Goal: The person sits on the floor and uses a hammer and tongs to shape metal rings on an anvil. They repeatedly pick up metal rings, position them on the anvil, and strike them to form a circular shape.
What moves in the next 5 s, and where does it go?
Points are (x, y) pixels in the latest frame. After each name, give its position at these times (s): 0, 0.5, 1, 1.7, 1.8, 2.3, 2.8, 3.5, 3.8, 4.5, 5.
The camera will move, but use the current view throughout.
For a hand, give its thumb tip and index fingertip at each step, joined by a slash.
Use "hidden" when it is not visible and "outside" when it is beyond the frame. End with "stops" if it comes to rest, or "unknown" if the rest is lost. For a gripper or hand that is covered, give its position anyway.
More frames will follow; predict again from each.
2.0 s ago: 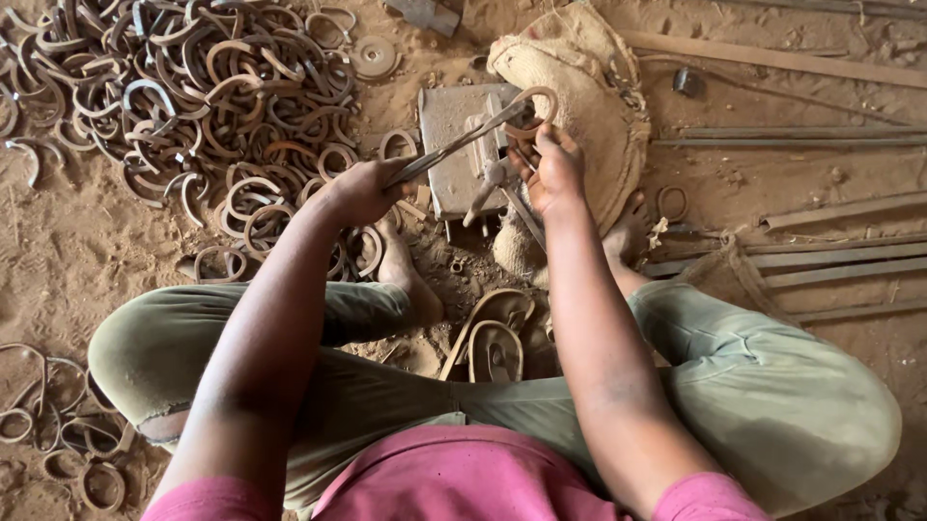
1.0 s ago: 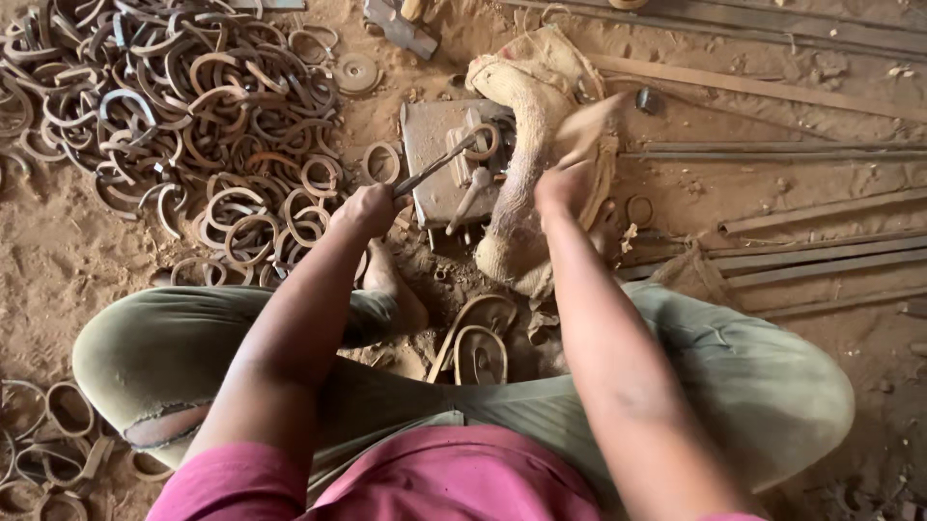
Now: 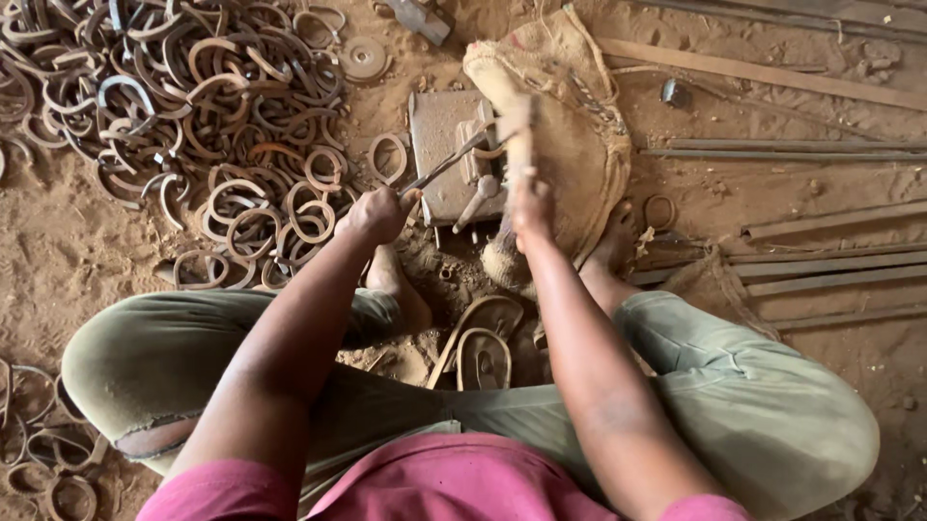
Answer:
small wooden-handled hammer: (521, 145) (573, 125) (552, 92) (519, 137) (520, 139) (519, 139) (520, 140) (521, 137) (520, 136) (537, 137) (527, 145)
left hand: (420, 190)/(395, 210) (418, 195)/(394, 215) (420, 195)/(394, 216) (418, 198)/(393, 217) (420, 198)/(394, 218) (419, 199)/(391, 218) (419, 200)/(388, 221) (421, 195)/(391, 219) (422, 195)/(390, 221) (440, 195)/(415, 212) (415, 216)/(404, 210)
right hand: (532, 166)/(516, 194) (558, 160)/(542, 173) (548, 147)/(530, 168) (529, 162)/(515, 189) (529, 162)/(515, 189) (524, 166)/(513, 191) (524, 165)/(511, 193) (524, 160)/(511, 191) (526, 161)/(511, 194) (539, 157)/(523, 174) (530, 170)/(515, 195)

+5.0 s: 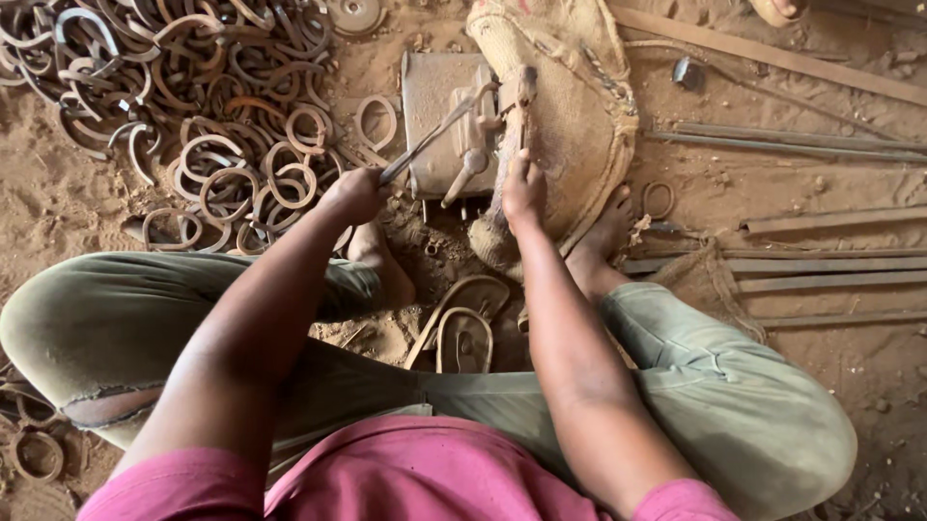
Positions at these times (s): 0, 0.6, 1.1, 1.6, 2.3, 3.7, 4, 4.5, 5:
small wooden-handled hammer: (521, 119) (523, 115) (539, 104) (514, 102) (515, 103) (550, 108) (536, 117) (537, 117) (552, 99)
left hand: (399, 187)/(389, 180) (408, 163)/(392, 171) (405, 154)/(380, 173) (402, 154)/(376, 174) (406, 156)/(371, 179) (416, 163)/(389, 177) (395, 182)/(385, 180) (393, 169)/(394, 134) (404, 150)/(372, 171)
right hand: (523, 146)/(506, 172) (526, 144)/(505, 170) (533, 137)/(509, 168) (519, 131)/(503, 165) (515, 126)/(501, 167) (546, 140)/(523, 164) (532, 146)/(514, 177) (531, 146)/(512, 177) (541, 137)/(520, 165)

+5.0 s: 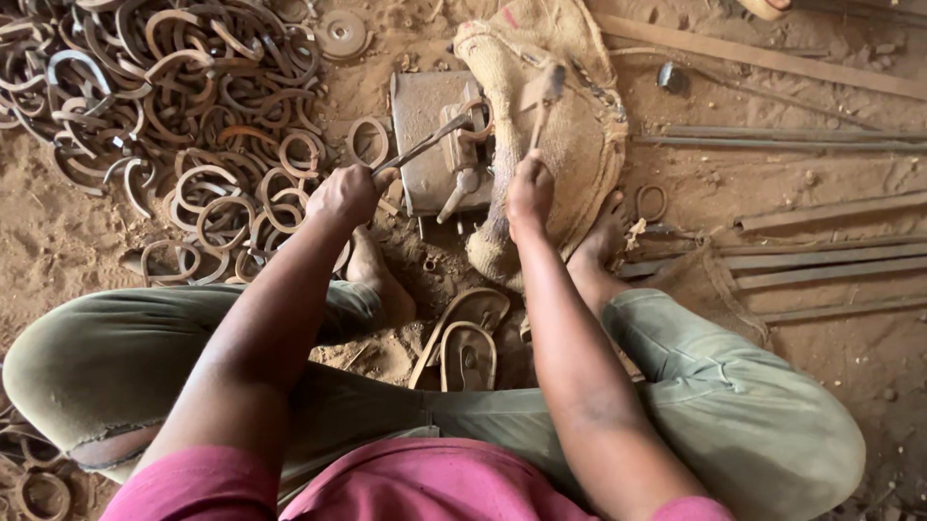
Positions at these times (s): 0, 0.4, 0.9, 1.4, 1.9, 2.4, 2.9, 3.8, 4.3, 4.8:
long metal tongs: (419, 148) (421, 142) (426, 147) (426, 149) (425, 148) (419, 147) (283, 100) (360, 177) stops
small wooden-handled hammer: (543, 116) (520, 121) (511, 105) (505, 111) (505, 110) (519, 120) (459, 183) stops
rusty metal ring: (366, 142) (366, 142) (366, 142) (366, 142) (366, 142) (366, 142) (366, 142) (366, 142) (366, 142) (355, 76)
left hand: (399, 171)/(369, 193) (385, 179)/(386, 165) (406, 176)/(378, 192) (407, 179)/(380, 194) (407, 173)/(375, 195) (395, 180)/(375, 194) (337, 86)/(331, 88) (332, 169)/(317, 139) (406, 140)/(387, 134) (356, 73)/(342, 53)
right hand: (534, 149)/(515, 178) (523, 147)/(506, 177) (517, 141)/(501, 174) (507, 139)/(494, 170) (508, 137)/(496, 177) (520, 148)/(509, 161) (513, 129)/(514, 142) (525, 201)/(553, 189) (521, 205)/(549, 195) (538, 167)/(564, 157)

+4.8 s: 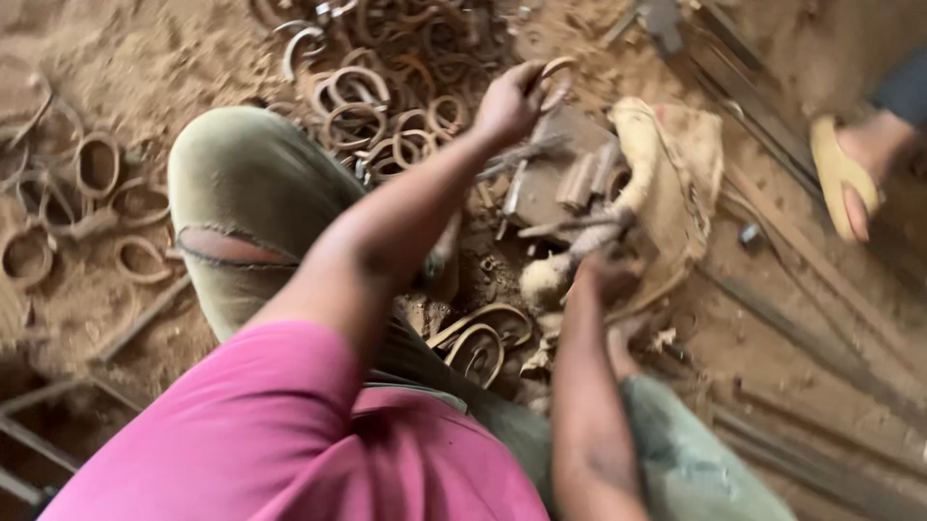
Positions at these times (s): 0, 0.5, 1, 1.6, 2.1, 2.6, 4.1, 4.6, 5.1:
long metal tongs: (524, 152) (524, 152) (501, 161) (623, 188) (609, 190) (535, 168) (540, 183) stops
small wooden-handled hammer: (582, 224) (582, 224) (582, 224) (582, 224) (582, 224) (605, 249) (624, 198) (615, 195) (616, 195)
rusty metal ring: (550, 85) (698, 196) (701, 181) (745, 223) (701, 212) (588, 173) (587, 184) stops
left hand: (553, 84)/(550, 62) (581, 149)/(583, 120) (457, 188)/(446, 170) (526, 198)/(562, 169) (514, 199)/(535, 168) (480, 183)/(479, 171) (496, 197)/(463, 194) stops
right hand: (622, 244)/(645, 249) (731, 206)/(702, 192) (727, 188)/(716, 176) (791, 235)/(758, 227) (745, 221)/(715, 211) (580, 256)/(598, 273) (621, 219)/(589, 233) (612, 217)/(584, 234) (611, 218)/(585, 236)

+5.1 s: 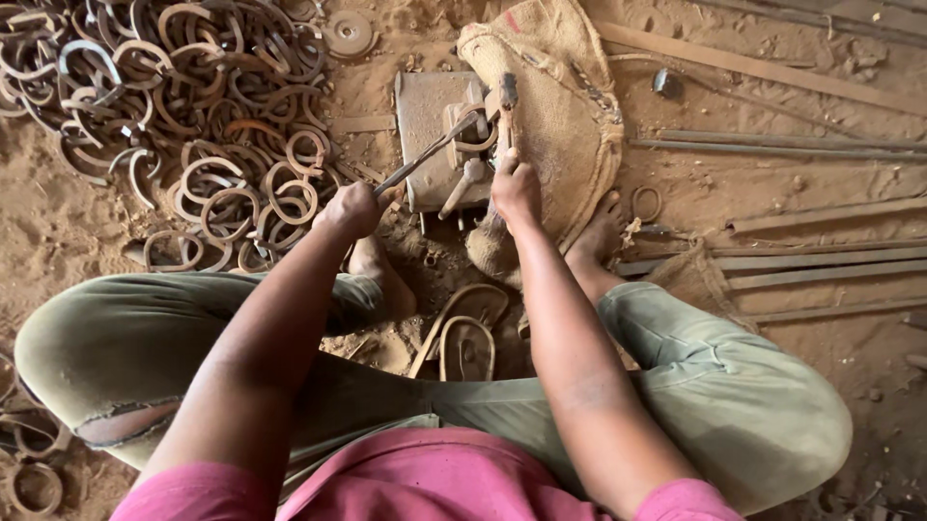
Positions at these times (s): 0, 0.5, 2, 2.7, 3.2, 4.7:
small wooden-handled hammer: (507, 122) (512, 117) (504, 118) (509, 127) (510, 139) (548, 105)
left hand: (397, 192)/(372, 203) (398, 192)/(374, 202) (399, 182)/(369, 206) (401, 182)/(371, 207) (407, 181)/(376, 207) (385, 172)/(367, 171)
right hand: (511, 148)/(503, 176) (518, 145)/(507, 171) (511, 150)/(501, 179) (510, 152)/(499, 183) (517, 152)/(503, 181) (544, 136)/(525, 165)

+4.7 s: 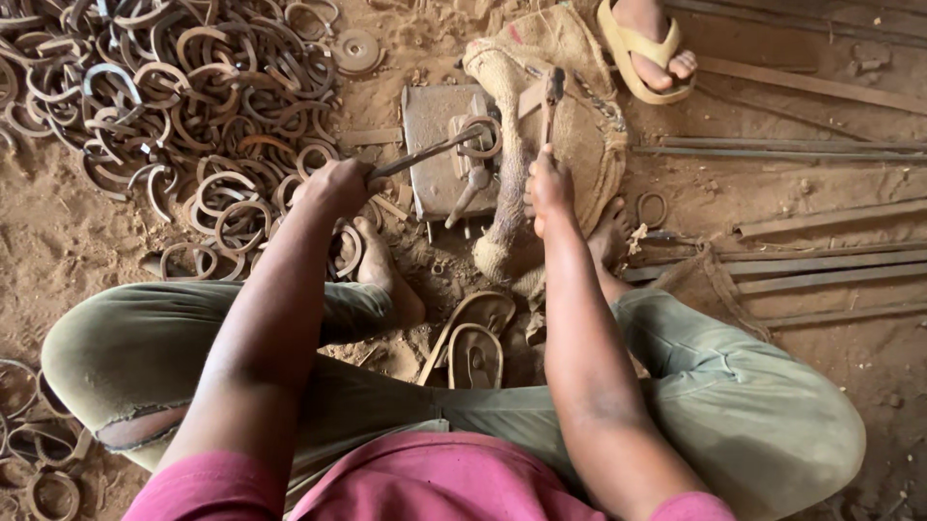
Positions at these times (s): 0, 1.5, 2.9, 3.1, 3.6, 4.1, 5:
long metal tongs: (420, 155) (432, 164) (415, 159) (414, 167) (409, 167) (418, 176) (421, 173)
small wooden-handled hammer: (549, 114) (512, 130) (540, 142) stops
left hand: (392, 182)/(374, 182) (401, 190)/(373, 218) (373, 187)/(367, 179) (378, 200)/(372, 192) (380, 204)/(369, 191) (377, 225)/(386, 192) (381, 193)/(349, 210)
right hand: (546, 145)/(528, 173) (517, 154)/(503, 195) (539, 163)/(525, 188) (536, 166)/(522, 191) (532, 167)/(517, 194) stops

